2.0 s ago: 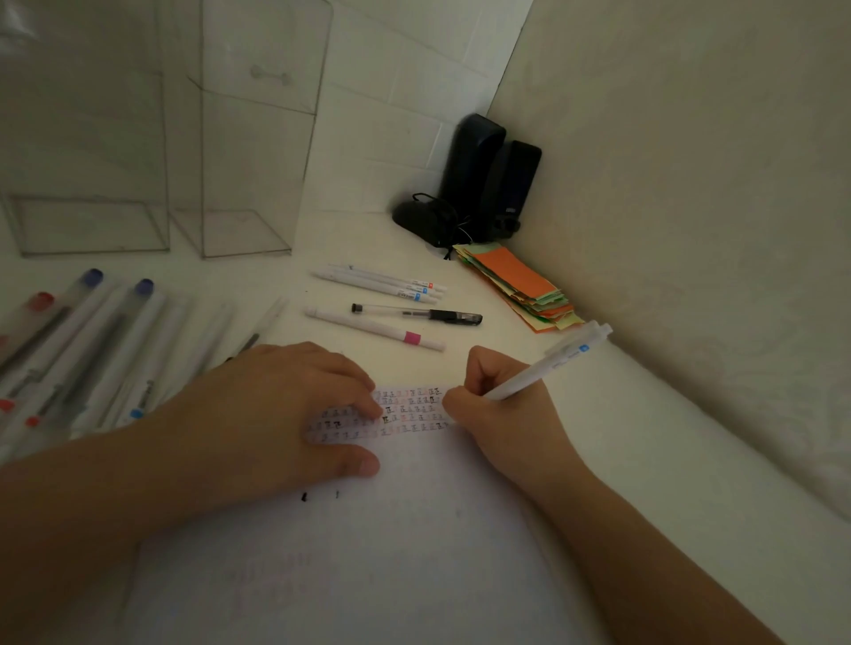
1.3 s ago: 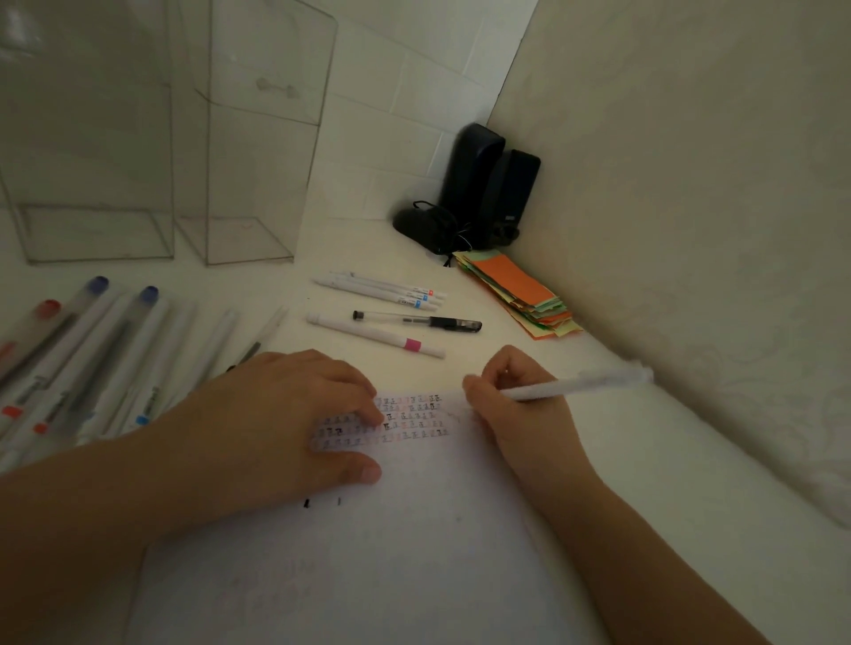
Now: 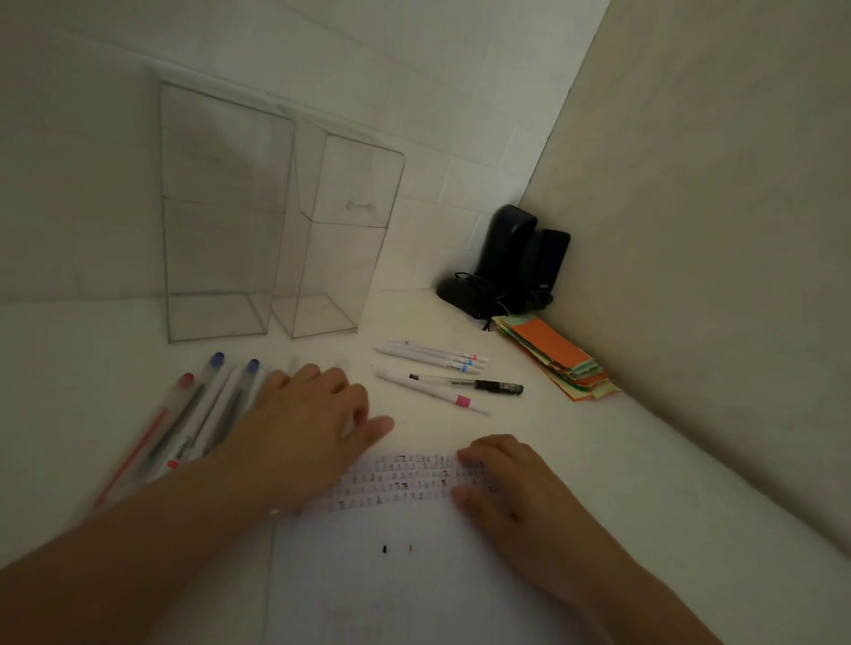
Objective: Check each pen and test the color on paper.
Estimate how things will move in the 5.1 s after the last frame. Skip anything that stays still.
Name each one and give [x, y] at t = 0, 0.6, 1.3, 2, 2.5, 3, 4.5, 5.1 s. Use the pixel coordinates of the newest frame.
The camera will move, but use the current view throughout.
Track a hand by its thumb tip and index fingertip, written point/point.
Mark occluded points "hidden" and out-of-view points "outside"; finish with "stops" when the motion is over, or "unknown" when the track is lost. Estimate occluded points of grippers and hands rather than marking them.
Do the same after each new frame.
white pen with pink band: [432, 392] [420, 396] [514, 435] [505, 439] [493, 450] [449, 468] [511, 444] [503, 444]
left hand: [402, 430]/[370, 424] [421, 469]/[421, 480] [463, 482]/[430, 447] [471, 448]/[443, 458] [402, 451]/[410, 451] [385, 439]/[398, 452] [413, 451]/[446, 418] [460, 446]/[453, 446]
right hand: [451, 476]/[446, 437] [452, 392]/[446, 389] [476, 415]/[488, 442] [450, 420]/[464, 455] [423, 454]/[436, 470] [378, 468]/[401, 493] [478, 393]/[454, 434] [485, 402]/[459, 450]

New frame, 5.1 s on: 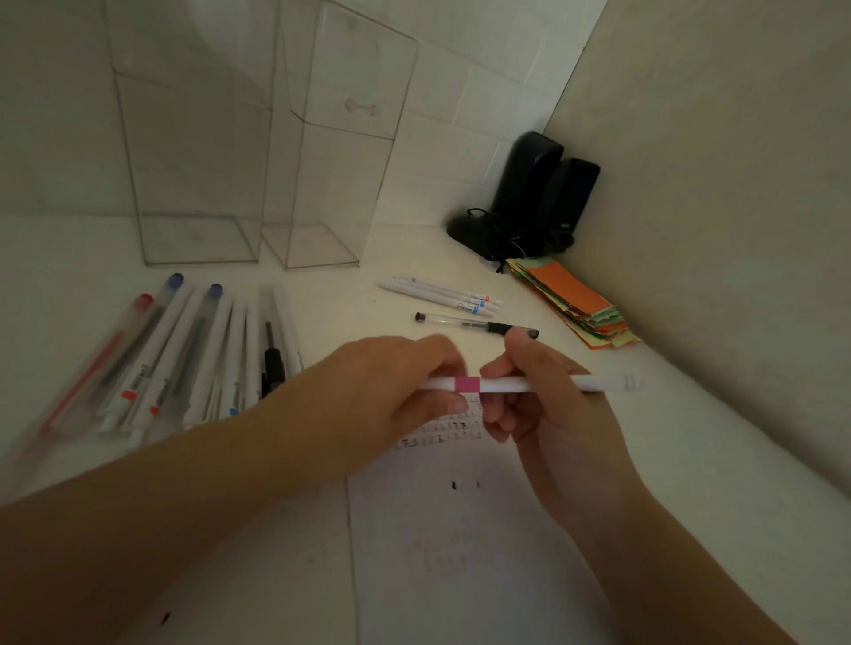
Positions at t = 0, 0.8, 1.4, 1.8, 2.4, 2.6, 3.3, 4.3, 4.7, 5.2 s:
white pen with pink band: [525, 384] [598, 388] outside outside hidden hidden hidden hidden hidden hidden
clear gel pen with black grip: [476, 324] [476, 324] [476, 324] [476, 324] [476, 324] [476, 324] [452, 331] [525, 368] [524, 376] [485, 395]
black pen cap: [520, 331] [520, 331] [520, 331] [520, 331] [520, 331] [520, 331] hidden [434, 380] [427, 387] [374, 375]
left hand: [474, 386]/[466, 386] [545, 483]/[471, 504] outside outside outside [665, 568]/[622, 532] [426, 383]/[431, 396] [460, 384]/[463, 397] [459, 391]/[459, 385] [387, 379]/[409, 381]
right hand: [505, 338]/[474, 389] [556, 354]/[576, 392] outside outside outside [713, 524]/[691, 534] [472, 320]/[455, 312] [458, 349]/[473, 375] [458, 357]/[459, 365] [384, 398]/[408, 420]

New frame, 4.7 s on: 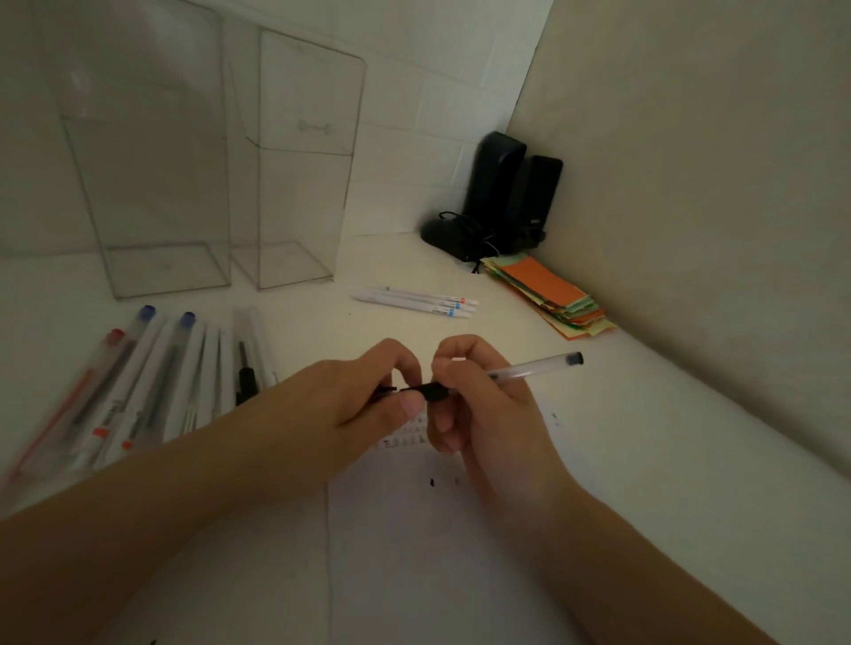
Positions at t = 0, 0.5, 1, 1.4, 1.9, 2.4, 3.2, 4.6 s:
clear gel pen with black grip: [489, 376] [457, 398] [452, 398] [454, 401] [458, 404] [494, 386] [508, 379] [270, 342]
black pen cap: [406, 394] [346, 388] hidden hidden hidden [366, 367] [418, 397] hidden
white pen with blue label: [420, 301] [420, 301] [420, 301] [420, 301] [420, 301] [420, 301] [420, 301] [397, 295]
white pen with red label: [429, 297] [429, 297] [429, 297] [429, 297] [429, 297] [429, 297] [429, 297] [402, 290]
white sheet of paper with test marks: [459, 525] [459, 525] [459, 525] [459, 525] [459, 525] [459, 525] [459, 525] [460, 431]
left hand: [421, 398]/[427, 391] [363, 391]/[384, 390] [362, 385]/[382, 389] [363, 386]/[379, 395] [361, 388]/[382, 389] [380, 373]/[402, 359] [429, 413]/[408, 420] [411, 435]/[421, 372]
right hand: [425, 364]/[426, 371] [359, 410]/[384, 428] [363, 409]/[394, 432] [363, 413]/[397, 435] [365, 417]/[396, 437] [431, 345]/[438, 390] [445, 356]/[425, 376] [399, 322]/[410, 275]

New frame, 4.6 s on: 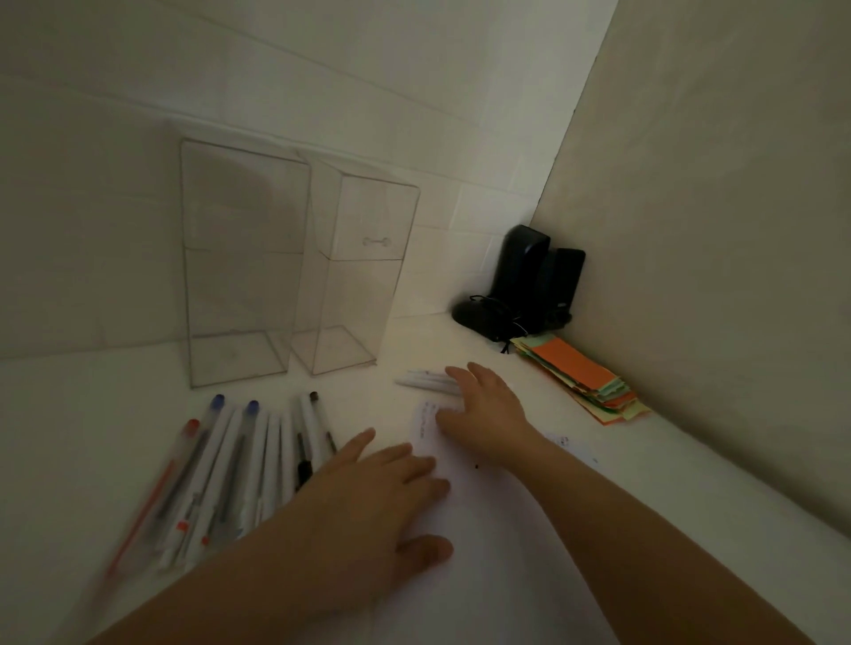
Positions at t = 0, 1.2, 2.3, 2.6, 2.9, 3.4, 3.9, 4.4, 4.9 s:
white pen with blue label: [432, 387] [527, 423] [597, 427] [552, 464] [523, 483] [522, 488] [522, 490] [550, 504] [520, 511]
white pen with blue label: [437, 380] [462, 477] [462, 477] [462, 477] [462, 477] [462, 477] [462, 477] [462, 477] hidden
white pen with red label: [441, 375] [463, 472] stops
white sheet of paper with test marks: [505, 525] [537, 620] stops
left hand: [464, 535]/[467, 464] [499, 562]/[484, 521] [474, 577]/[474, 472] [476, 585]/[473, 472] [458, 576]/[468, 479] [458, 580]/[467, 489] [458, 579]/[467, 488] [485, 566]/[466, 475] [561, 616]/[551, 582]
right hand: [439, 406]/[447, 359] [525, 439]/[522, 423] [552, 420]/[539, 423] [475, 448]/[491, 493] [454, 487]/[483, 501] [455, 491]/[478, 505] [450, 493]/[474, 505] [477, 448]/[485, 455] [471, 462]/[477, 477]

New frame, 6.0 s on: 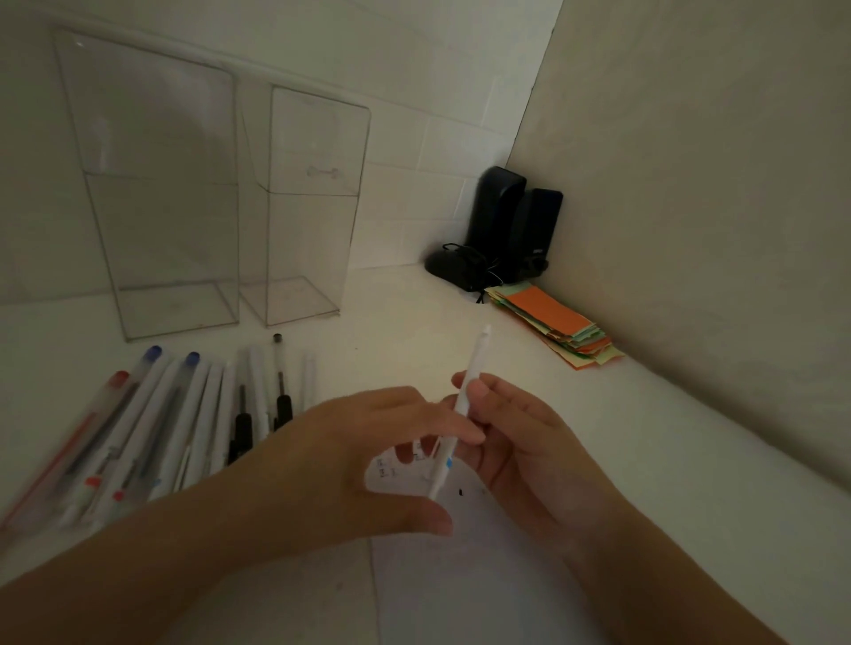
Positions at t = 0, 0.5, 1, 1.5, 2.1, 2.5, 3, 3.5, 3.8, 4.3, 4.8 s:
white pen with blue label: [460, 410] [440, 409] [522, 414] [509, 424] [493, 421] [495, 423] [496, 426] [450, 459] [440, 460] [348, 429] [334, 440]
left hand: [461, 537]/[488, 439] [450, 517]/[459, 457] [402, 538]/[403, 455] [393, 536]/[392, 462] [401, 535]/[394, 462] [394, 530]/[393, 466] [400, 540]/[392, 465] [454, 573]/[474, 449] [452, 563]/[472, 495] [387, 481]/[362, 429] [386, 413]/[387, 379]
right hand: [474, 388]/[443, 391] [456, 395]/[442, 347] [472, 369]/[448, 421] [446, 426]/[471, 440] [428, 431]/[452, 442] [430, 435]/[455, 445] [428, 436]/[450, 447] [422, 409]/[423, 395] [407, 453]/[418, 420] [472, 404]/[459, 364] [440, 403]/[430, 402]

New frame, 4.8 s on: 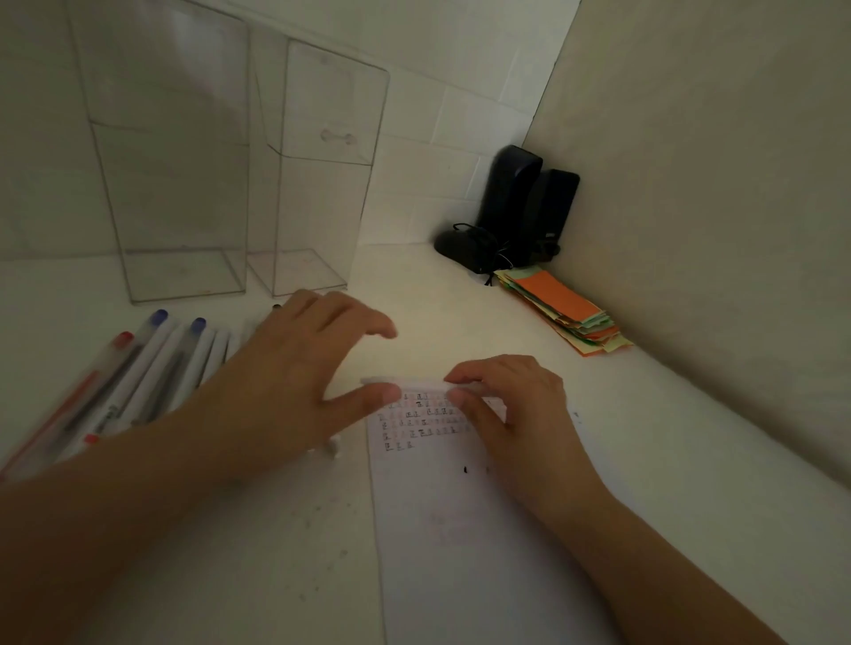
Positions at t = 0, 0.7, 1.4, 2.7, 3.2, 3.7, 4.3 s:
white pen with red label: [428, 384] [451, 367] [523, 383] [504, 398] [509, 401] [474, 453] [376, 395]
left hand: [396, 385]/[397, 352] [398, 380]/[419, 366] [426, 457]/[427, 375] [412, 499]/[415, 408] [414, 501]/[416, 409] [499, 539]/[526, 446] [425, 454]/[406, 414]
right hand: [449, 380]/[439, 378] [546, 330]/[507, 325] [506, 339]/[477, 386] [423, 410]/[450, 422] [424, 412]/[454, 426] [432, 406]/[425, 385] [444, 382]/[440, 341]

